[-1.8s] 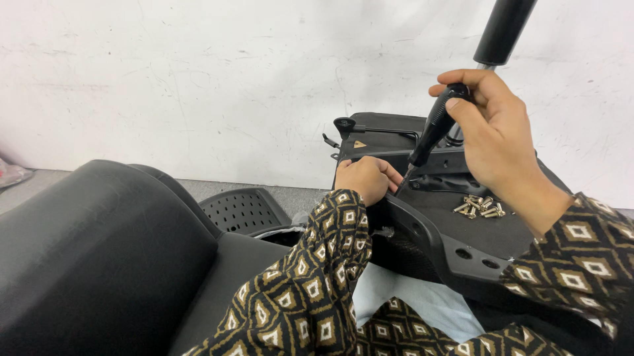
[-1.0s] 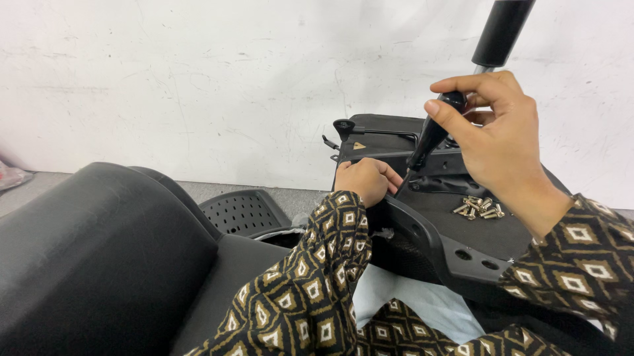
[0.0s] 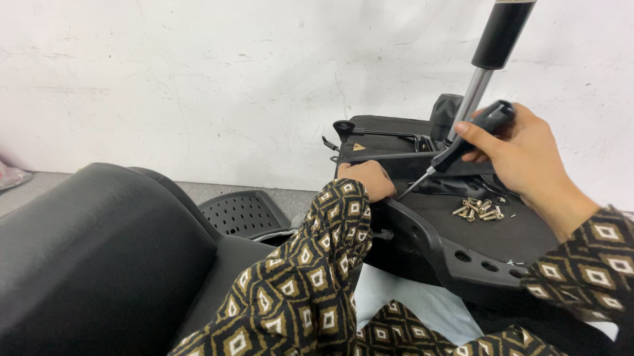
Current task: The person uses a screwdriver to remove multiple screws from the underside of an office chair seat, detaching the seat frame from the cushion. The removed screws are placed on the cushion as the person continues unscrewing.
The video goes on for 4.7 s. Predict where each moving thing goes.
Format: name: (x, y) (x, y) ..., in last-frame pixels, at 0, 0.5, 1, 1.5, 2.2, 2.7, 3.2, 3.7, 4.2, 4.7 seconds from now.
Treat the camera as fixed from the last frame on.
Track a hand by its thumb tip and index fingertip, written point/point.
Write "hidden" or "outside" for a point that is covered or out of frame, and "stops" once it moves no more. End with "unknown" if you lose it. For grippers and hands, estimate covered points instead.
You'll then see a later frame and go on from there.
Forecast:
black-handled screwdriver: (457, 149) (460, 145) (473, 166) (460, 187) (574, 150) (633, 157) outside (629, 160) (629, 157) (619, 157)
left hand: (390, 191)/(390, 194) (391, 193)/(386, 194) (392, 198)/(384, 197) (390, 203)/(383, 200) (437, 196)/(435, 195) (447, 206)/(440, 212) (440, 206)/(437, 214) stops
right hand: (460, 125)/(473, 123) (474, 120)/(486, 113) (500, 153)/(499, 160) (488, 180)/(477, 182) (604, 130)/(603, 141) outside outside (631, 136)/outside (622, 134)/outside (620, 136)/outside

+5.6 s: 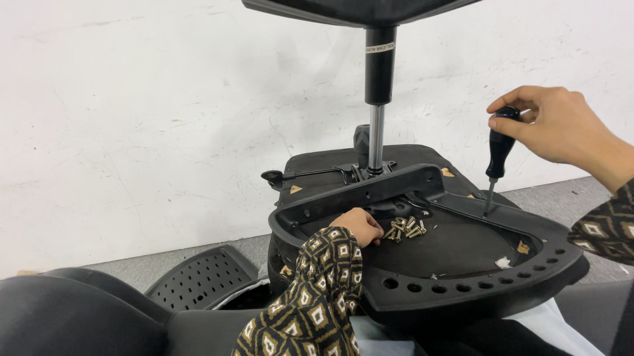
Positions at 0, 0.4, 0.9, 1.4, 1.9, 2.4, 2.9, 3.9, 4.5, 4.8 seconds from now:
right hand: (497, 123)/(503, 114) (494, 121)/(500, 117) (505, 106)/(492, 114) (469, 103)/(475, 127) (491, 113)/(481, 113) (486, 128)/(473, 117) (478, 139)/(506, 115) (491, 131)/(500, 113) (495, 121)/(499, 108) (483, 130)/(497, 114)

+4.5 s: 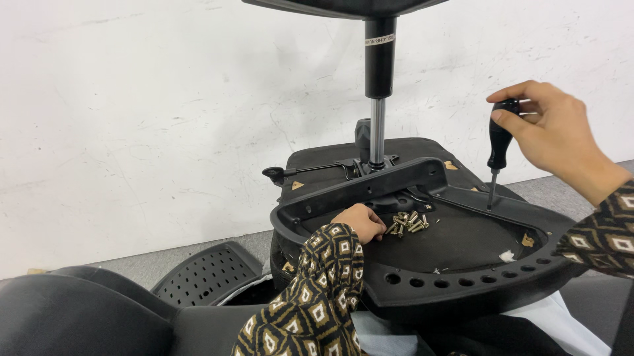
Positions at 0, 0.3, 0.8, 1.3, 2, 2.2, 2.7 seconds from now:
right hand: (496, 115)/(500, 102) (484, 124)/(498, 108) (483, 125)/(488, 113) (484, 127)/(490, 115) (499, 115)/(495, 104) (500, 120)/(498, 111) (494, 124)/(492, 112)

